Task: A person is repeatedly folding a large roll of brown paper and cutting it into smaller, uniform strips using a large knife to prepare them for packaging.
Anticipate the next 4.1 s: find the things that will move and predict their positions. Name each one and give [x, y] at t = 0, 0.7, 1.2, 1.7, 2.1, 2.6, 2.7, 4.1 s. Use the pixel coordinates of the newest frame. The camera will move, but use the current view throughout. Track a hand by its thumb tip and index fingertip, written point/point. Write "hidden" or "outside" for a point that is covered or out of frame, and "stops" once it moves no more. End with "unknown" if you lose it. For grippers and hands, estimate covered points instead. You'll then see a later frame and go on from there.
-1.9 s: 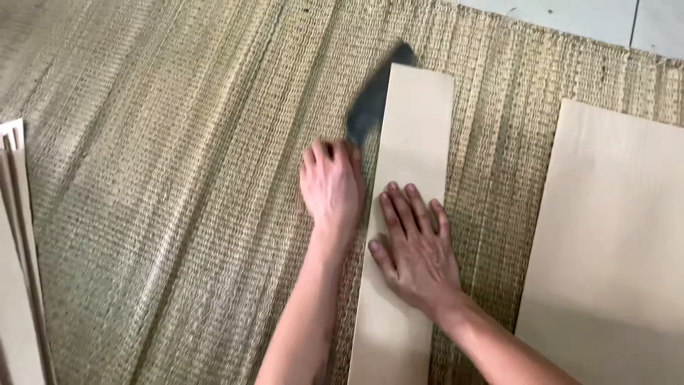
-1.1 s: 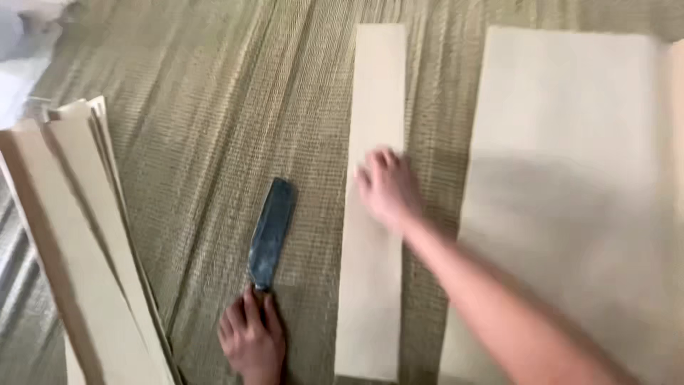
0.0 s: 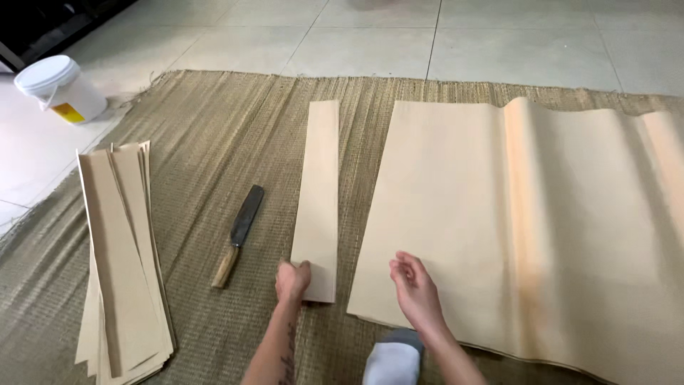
flat brown paper strip: [318, 198] [426, 293] [320, 230] [248, 223] [103, 249] stops
large creased brown paper sheet: [561, 230] [561, 230] [561, 230] [561, 230] outside outside outside outside
right hand: [395, 264]/[395, 257] [463, 256]/[478, 242] [414, 226]/[428, 182] outside outside outside/[607, 384] outside outside

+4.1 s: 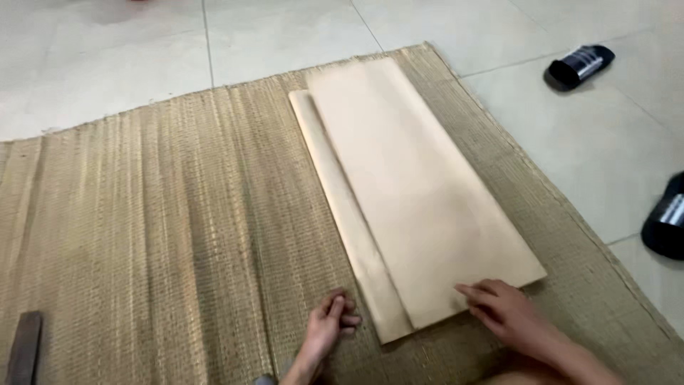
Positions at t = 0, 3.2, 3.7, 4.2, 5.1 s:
large creased brown paper sheet: [411, 192] hidden hidden outside outside
left hand: [341, 301]/[347, 295] outside outside outside outside
right hand: [474, 310]/[461, 287] [287, 323]/[286, 302] outside outside outside

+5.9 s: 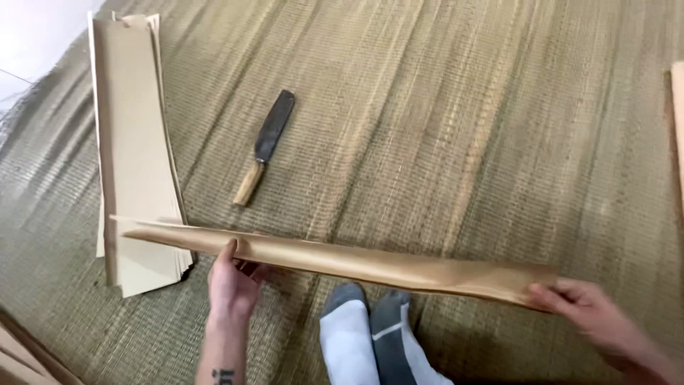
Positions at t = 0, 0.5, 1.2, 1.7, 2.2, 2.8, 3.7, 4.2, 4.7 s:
curled brown paper strip: [337, 260] [357, 231] [283, 216] [393, 216] [353, 214] [352, 217] [350, 229] [359, 238] [354, 242]
left hand: [241, 244]/[241, 244] [289, 232]/[293, 244] [227, 217]/[215, 215] [350, 234]/[358, 194] [343, 246]/[358, 212] [341, 249]/[358, 215] [341, 259]/[353, 224] [351, 258]/[378, 231] [347, 261]/[374, 231]
right hand: [537, 292]/[528, 304] [413, 252]/[410, 239] [314, 255]/[307, 225] [391, 243]/[391, 216] [503, 251]/[516, 218] [487, 243]/[496, 228] [417, 218]/[411, 217] [415, 256]/[423, 238] [425, 252]/[417, 248]

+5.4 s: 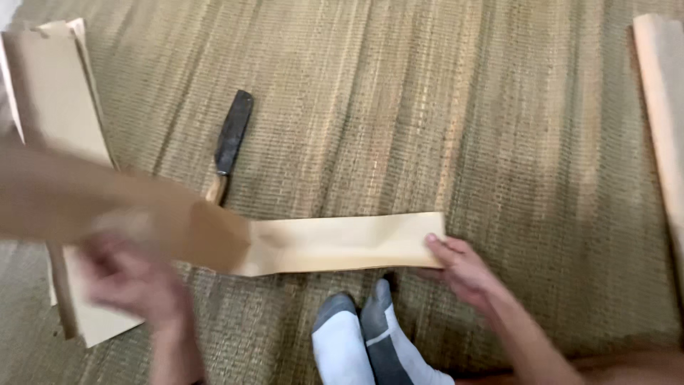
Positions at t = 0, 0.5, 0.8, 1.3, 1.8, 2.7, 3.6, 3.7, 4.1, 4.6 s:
curled brown paper strip: [248, 246] [337, 250] [335, 255] [329, 264] [262, 273] [348, 231] [439, 266] [432, 273] [408, 268] [344, 246]
left hand: [120, 245]/[119, 239] [346, 283]/[363, 254] [354, 283]/[370, 253] [350, 285]/[367, 257] [110, 275]/[111, 277] [295, 250]/[285, 209] [245, 313]/[225, 284] [221, 322]/[196, 295] [278, 291]/[271, 251] [318, 252]/[333, 221]
right hand: [430, 240]/[416, 244] [409, 252]/[398, 254] [419, 253]/[407, 249] [410, 252]/[398, 246] [487, 227]/[477, 219] [309, 268]/[305, 231] [466, 278]/[451, 242] [461, 276]/[446, 239] [436, 259]/[417, 229] [375, 261]/[355, 242]

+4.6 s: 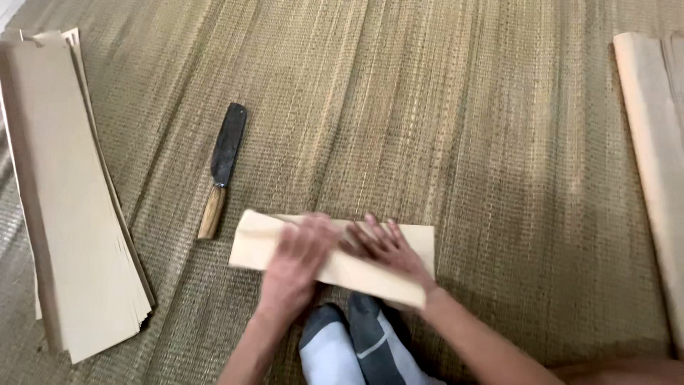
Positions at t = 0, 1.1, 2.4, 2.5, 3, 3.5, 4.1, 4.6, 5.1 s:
left hand: [307, 261]/[321, 230] [346, 268]/[370, 236] [358, 270]/[376, 248] [359, 270]/[376, 249] [357, 272]/[379, 249] [282, 274]/[280, 236] [267, 298]/[266, 272] [260, 296]/[261, 266] [265, 299]/[254, 261]
right hand: [365, 270]/[344, 250] [421, 290]/[417, 276] [421, 297]/[418, 279] [426, 292]/[423, 273] [381, 264]/[382, 232] [387, 264]/[387, 229] [396, 269]/[388, 234] [400, 267]/[392, 233] [398, 264]/[391, 231]

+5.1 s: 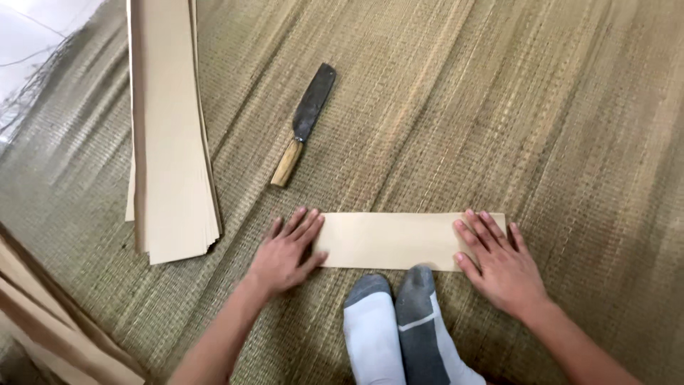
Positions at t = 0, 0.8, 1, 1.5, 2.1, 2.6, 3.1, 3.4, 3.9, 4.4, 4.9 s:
large knife with wooden handle: [303, 126] [303, 126] [303, 126] [300, 140] [380, 241] [383, 241] [426, 229] [415, 232] [393, 237] [404, 234] [414, 239]
curled brown paper strip: [408, 241] [444, 231] [486, 248] [554, 278] [568, 268] [563, 269] [511, 274] [512, 274] [548, 280] [540, 295] [527, 303]
left hand: [326, 256]/[322, 219] [390, 203]/[380, 199] [339, 149]/[326, 137] [301, 175]/[281, 164] [353, 278]/[342, 243] [355, 277]/[345, 245] [406, 259]/[391, 228] [393, 261]/[378, 226] [370, 266]/[358, 231] [383, 262]/[371, 228] [396, 266]/[383, 230]
right hand: [462, 259]/[461, 225] [417, 228]/[415, 207] [451, 226]/[472, 230] [548, 250]/[529, 255] [572, 229]/[551, 234] [566, 230]/[552, 233] [509, 251]/[500, 253] [510, 252]/[501, 255] [535, 245]/[526, 248] [522, 260]/[517, 268] [511, 273]/[505, 282]

